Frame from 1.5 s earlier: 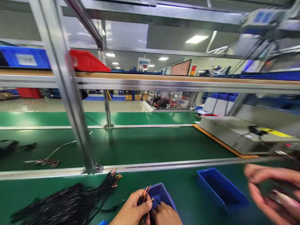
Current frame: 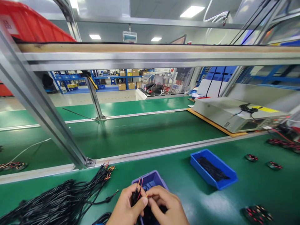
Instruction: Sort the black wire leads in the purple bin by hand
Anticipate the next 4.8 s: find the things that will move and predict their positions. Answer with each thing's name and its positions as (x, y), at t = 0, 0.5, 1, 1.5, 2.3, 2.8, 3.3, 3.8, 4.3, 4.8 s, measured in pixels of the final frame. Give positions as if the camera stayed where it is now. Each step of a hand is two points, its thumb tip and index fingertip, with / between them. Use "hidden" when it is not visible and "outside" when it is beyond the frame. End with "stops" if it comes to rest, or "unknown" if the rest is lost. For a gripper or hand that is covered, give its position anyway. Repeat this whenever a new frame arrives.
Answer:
left hand: (150, 193)/(145, 200) (149, 192)/(144, 198) (148, 191)/(144, 198) (151, 194)/(144, 201) (149, 192)/(143, 199) (150, 196)/(145, 200) (150, 197)/(145, 201) (150, 197)/(145, 200) (145, 211)/(146, 195) (139, 196)/(145, 192)
right hand: (149, 195)/(146, 198) (156, 193)/(153, 195) (150, 195)/(148, 195) (155, 192)/(152, 190) (146, 196)/(145, 207) (156, 191)/(153, 188) (156, 192)/(154, 192) (158, 192)/(152, 195) (153, 199)/(150, 207) outside

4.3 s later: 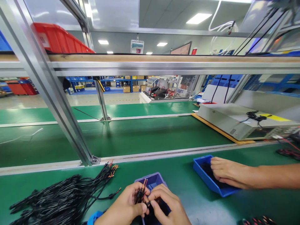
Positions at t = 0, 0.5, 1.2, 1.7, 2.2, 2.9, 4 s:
left hand: (147, 208)/(148, 194) (142, 193)/(147, 190) (150, 196)/(145, 199) (151, 192)/(145, 198) (152, 192)/(146, 199) (151, 193)/(146, 197) (151, 196)/(145, 200)
right hand: (155, 197)/(152, 204) outside (148, 203)/(144, 204) (152, 196)/(148, 204) (157, 188)/(153, 188) (152, 192)/(148, 188) (155, 191)/(149, 193)

